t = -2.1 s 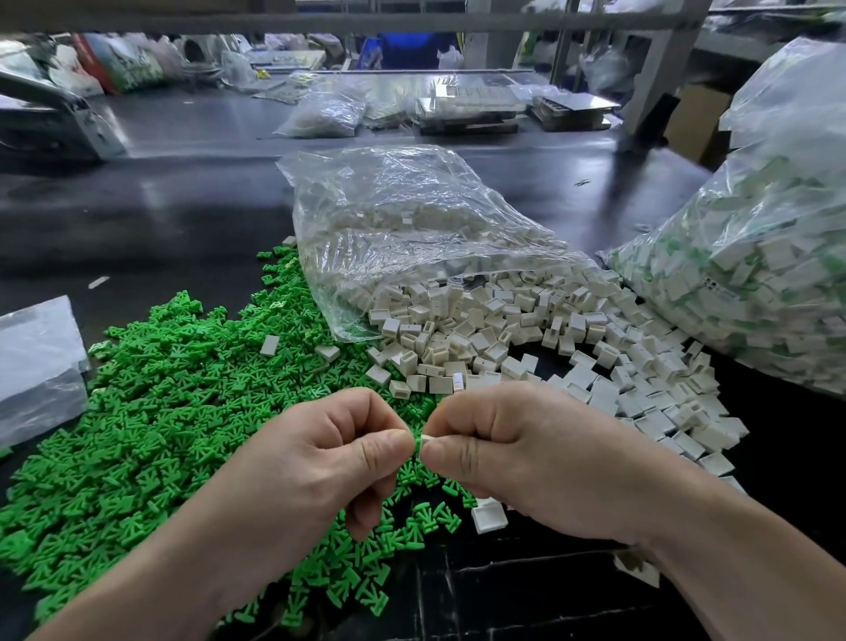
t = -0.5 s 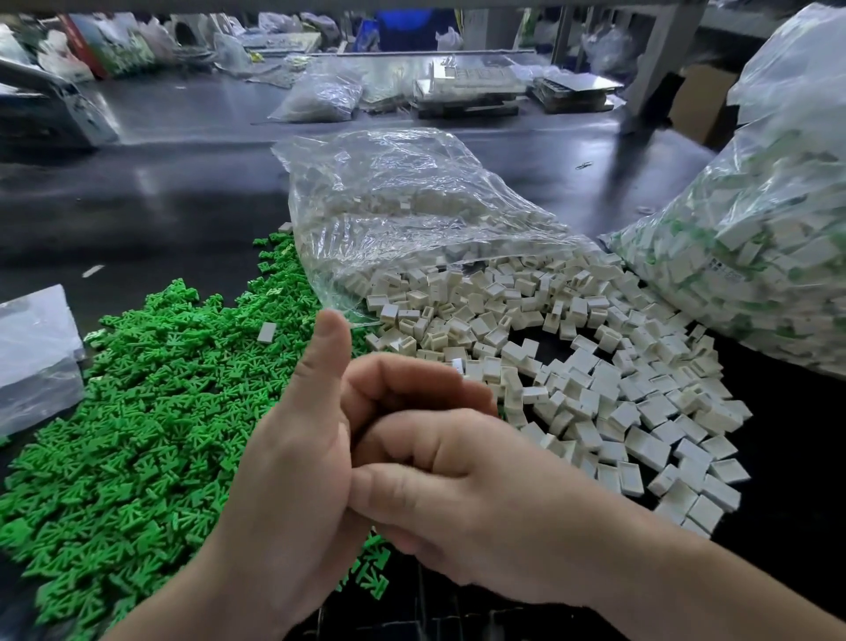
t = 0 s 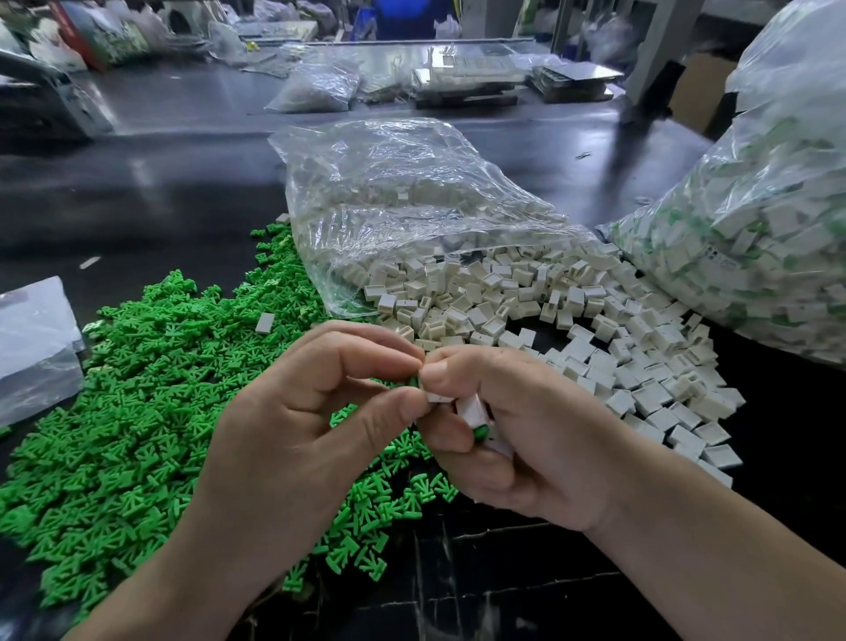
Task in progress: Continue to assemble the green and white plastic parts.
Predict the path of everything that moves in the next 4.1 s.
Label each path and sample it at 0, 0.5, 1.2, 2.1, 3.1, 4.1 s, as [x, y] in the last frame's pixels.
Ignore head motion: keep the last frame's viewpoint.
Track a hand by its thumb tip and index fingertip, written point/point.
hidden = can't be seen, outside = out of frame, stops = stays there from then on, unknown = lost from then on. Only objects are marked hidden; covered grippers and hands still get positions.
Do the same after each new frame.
bunch of assembled green and white parts: [481, 423] [501, 399] hidden [507, 399] hidden hidden
white plastic housing: [438, 391] [479, 357] hidden hidden hidden hidden
green plastic clip: [418, 382] [462, 354] hidden hidden hidden hidden
white plastic housing: hidden [484, 467] [477, 451] [440, 360] [411, 366] [422, 411]
left hand: [421, 369]/[437, 358] [411, 373]/[416, 369] [438, 469]/[429, 447] [400, 388]/[420, 364] [384, 373]/[392, 370] [412, 412]/[414, 422]
right hand: [424, 377]/[434, 402] [448, 345]/[460, 362] [462, 478]/[471, 442] [447, 381]/[439, 359] [414, 364]/[417, 395] [413, 417]/[452, 448]

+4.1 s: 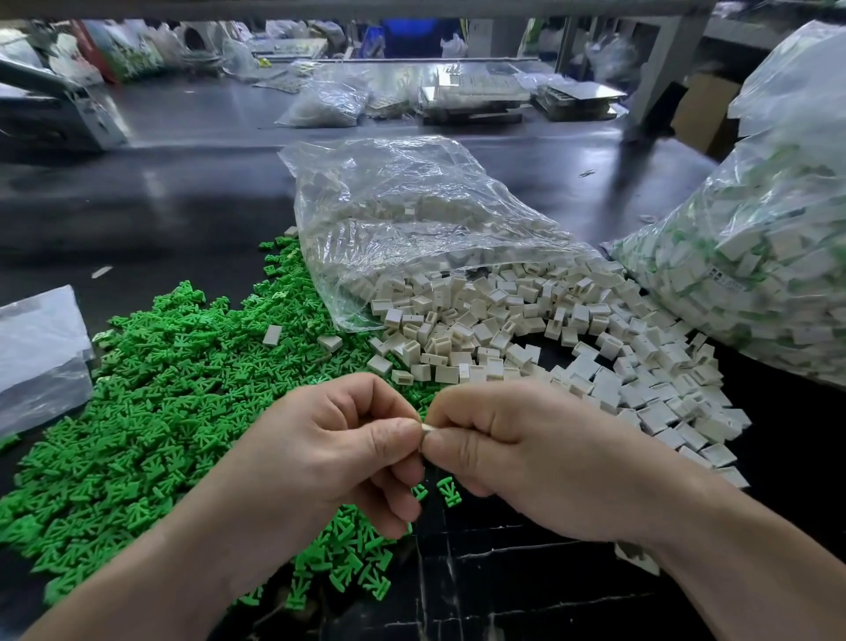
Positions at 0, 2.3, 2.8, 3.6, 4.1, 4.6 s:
bunch of assembled green and white parts: hidden [493, 452] [493, 463] [488, 457] [494, 458] [563, 363]
white plastic housing: [428, 428] [432, 407] [433, 435] [435, 434] [439, 436] hidden
right hand: [420, 434]/[458, 466] [429, 401]/[433, 430] [437, 426]/[441, 457] [427, 427]/[439, 453] [437, 438]/[445, 459] [532, 333]/[537, 313]

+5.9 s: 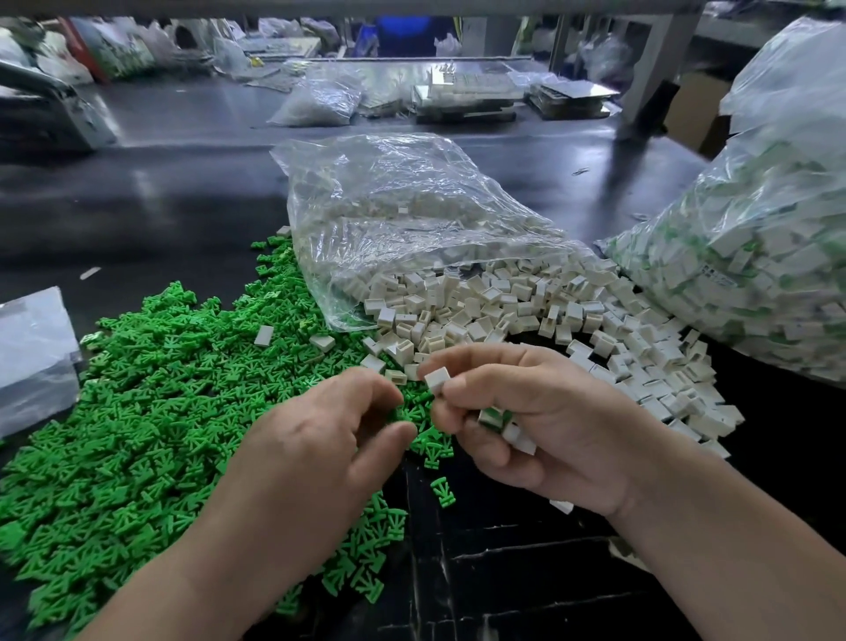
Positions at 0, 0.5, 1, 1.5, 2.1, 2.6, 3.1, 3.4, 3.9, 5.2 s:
bunch of assembled green and white parts: [506, 428] [493, 440] [482, 452] [483, 435] [469, 457] [466, 451] [458, 445] hidden hidden [561, 362]
white plastic housing: [438, 381] [439, 387] [427, 397] [417, 390] [404, 409] [402, 396] [399, 391] [397, 402] hidden hidden
green plastic clip: hidden [396, 386] [392, 376] [389, 389] [385, 408] [378, 393] [383, 391] hidden hidden hidden
left hand: [422, 426]/[405, 414] [400, 409]/[402, 381] [384, 388]/[405, 361] [406, 389]/[410, 383] [385, 360]/[421, 386] [368, 362]/[412, 378] [394, 388]/[413, 406] [390, 390]/[423, 395] [412, 392]/[420, 409] [386, 396]/[391, 370]
right hand: [439, 399]/[419, 380] [420, 413]/[411, 398] [423, 409]/[390, 409] [417, 387]/[425, 414] [397, 406]/[416, 439] [406, 390]/[393, 419] [400, 379]/[390, 409] [396, 388]/[402, 425] [393, 389]/[390, 425] [530, 296]/[509, 297]

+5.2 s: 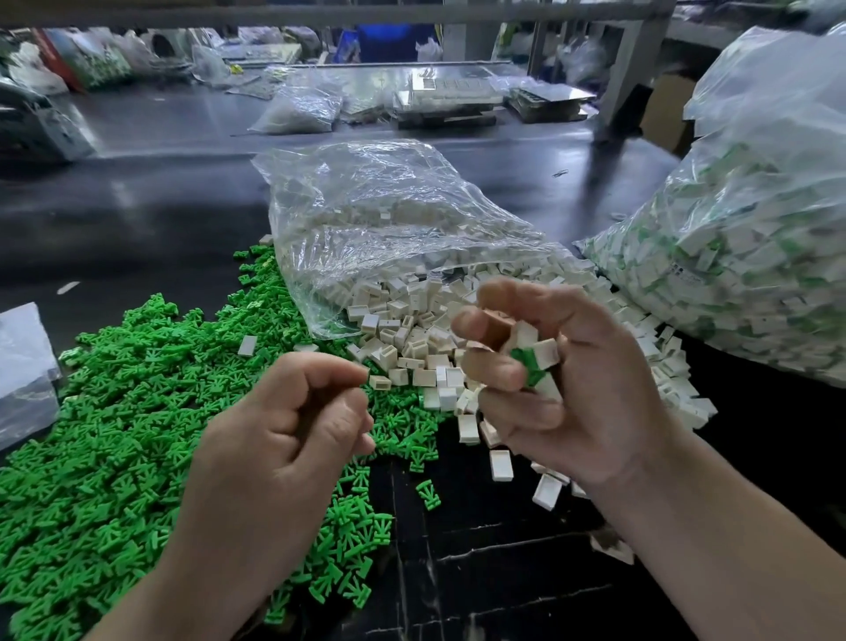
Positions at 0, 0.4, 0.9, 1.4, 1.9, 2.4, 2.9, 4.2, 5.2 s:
bunch of assembled green and white parts: [534, 363] hidden hidden hidden hidden [471, 432] [464, 429] [457, 461] [443, 467]
white plastic housing: hidden hidden [434, 395] [433, 403] [436, 394] [406, 403] [404, 379] [386, 404] [403, 388]
green plastic clip: hidden hidden hidden [389, 427] [384, 396] [386, 393] [359, 376] [366, 403] [387, 386]
left hand: [366, 402]/[371, 376] [458, 529]/[430, 458] [439, 492]/[428, 493] [385, 415]/[390, 413] [376, 406]/[386, 373] [380, 409]/[396, 374] [372, 392]/[362, 355] [363, 404]/[410, 380] [379, 407]/[398, 386]
right hand: [502, 300]/[482, 302] [447, 412]/[447, 383] [438, 392]/[448, 395] [423, 401]/[419, 382] [438, 384]/[440, 386] [424, 406]/[390, 389] [408, 374]/[412, 400] [390, 398]/[381, 426] [374, 396]/[366, 427]

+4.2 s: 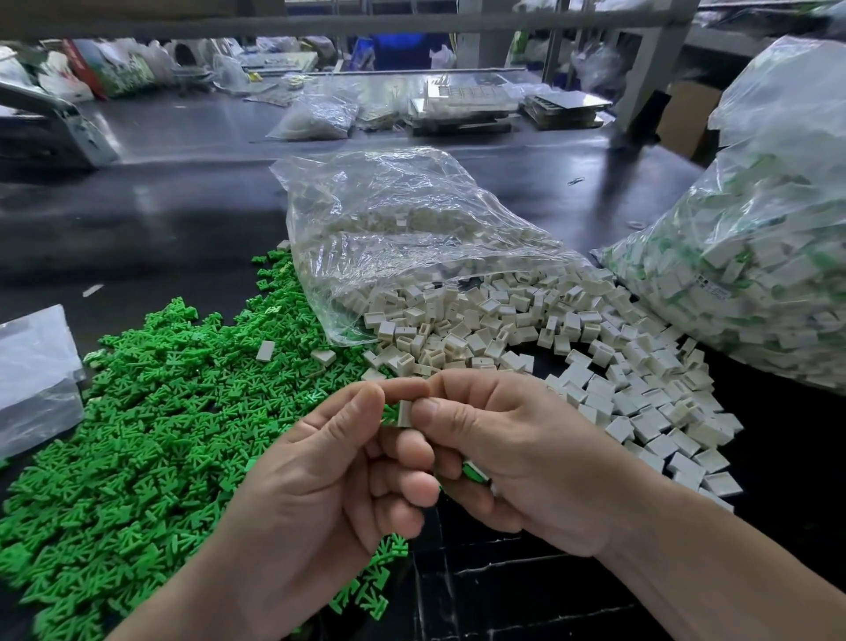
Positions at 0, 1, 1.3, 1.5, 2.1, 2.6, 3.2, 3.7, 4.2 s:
bunch of assembled green and white parts: [477, 473] [465, 479] [485, 451] [549, 378] hidden hidden [469, 421] [496, 442] [495, 439]
white plastic housing: [406, 414] [425, 399] [431, 393] hidden hidden hidden hidden hidden hidden
green plastic clip: [390, 414] [410, 397] [416, 392] hidden hidden hidden hidden hidden hidden
white plastic housing: hidden hidden hidden hidden hidden hidden [440, 415] [431, 387] [425, 393]
left hand: [389, 416]/[432, 391] [406, 420]/[421, 397] [387, 398]/[422, 377] [355, 389]/[385, 376] [446, 526]/[447, 463] [431, 480]/[425, 462] [432, 421]/[426, 414] [405, 414]/[398, 396] [401, 412]/[396, 397]
right hand: [411, 409]/[401, 436] [396, 407]/[387, 437] [429, 396]/[428, 428] [525, 317]/[478, 324] [473, 426]/[454, 415] [446, 402]/[445, 389] [411, 446]/[408, 413] [428, 402]/[418, 378] [433, 394]/[423, 402]

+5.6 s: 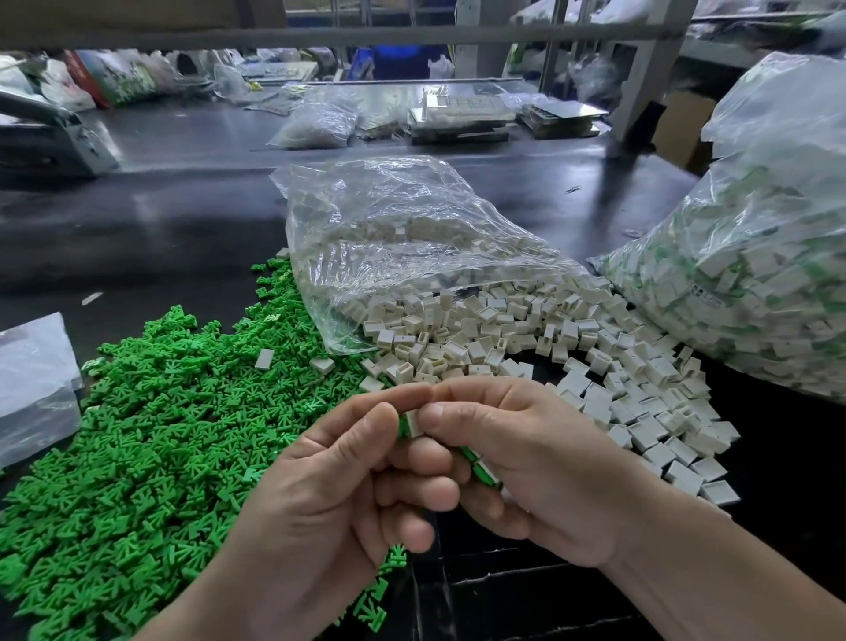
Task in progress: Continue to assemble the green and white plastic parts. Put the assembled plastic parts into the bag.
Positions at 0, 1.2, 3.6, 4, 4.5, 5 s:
white plastic housing: [414, 423] [416, 406] hidden hidden hidden hidden
left hand: [416, 440]/[440, 397] [411, 426]/[410, 404] [416, 457]/[377, 381] [424, 474]/[374, 366] [378, 472]/[389, 443] [370, 413]/[384, 389]
right hand: [419, 419]/[394, 440] [409, 403]/[423, 440] [542, 406]/[564, 270] [455, 473]/[476, 351] [444, 412]/[441, 399] [453, 352]/[442, 351]

